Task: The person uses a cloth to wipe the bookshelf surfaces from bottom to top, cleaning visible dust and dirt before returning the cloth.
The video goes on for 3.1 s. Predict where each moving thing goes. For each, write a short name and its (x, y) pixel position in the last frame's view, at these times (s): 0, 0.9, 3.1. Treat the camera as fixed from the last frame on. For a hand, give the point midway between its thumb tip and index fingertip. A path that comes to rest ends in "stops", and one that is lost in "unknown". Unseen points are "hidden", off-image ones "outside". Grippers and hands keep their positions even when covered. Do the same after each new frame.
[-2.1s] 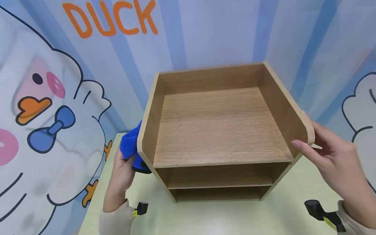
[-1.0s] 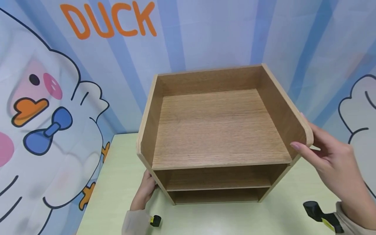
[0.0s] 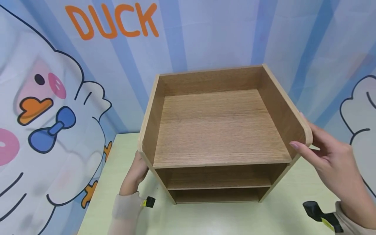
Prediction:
left hand: (157, 138) (137, 113) (157, 135)

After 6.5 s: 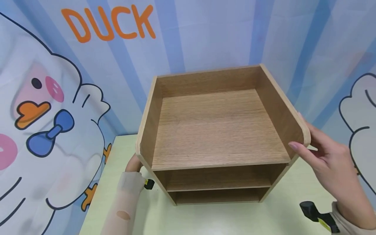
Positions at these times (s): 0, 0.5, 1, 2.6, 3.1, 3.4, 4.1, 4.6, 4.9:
blue cleaning cloth: hidden (141, 109) (135, 102) hidden hidden hidden (140, 86) (139, 103) (139, 113)

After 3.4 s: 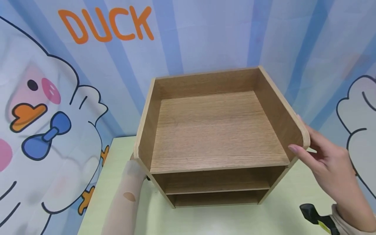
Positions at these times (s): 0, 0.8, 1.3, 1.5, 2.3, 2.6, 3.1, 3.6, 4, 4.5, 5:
blue cleaning cloth: hidden (138, 87) (137, 105) (137, 115) (147, 181) (151, 189) (154, 203) (158, 228) (179, 231) (231, 230) (246, 227)
right hand: (284, 131) (282, 130) (282, 131) (283, 130) (281, 133) (281, 135) (281, 135) (282, 135) (282, 137) (281, 139) (278, 145)

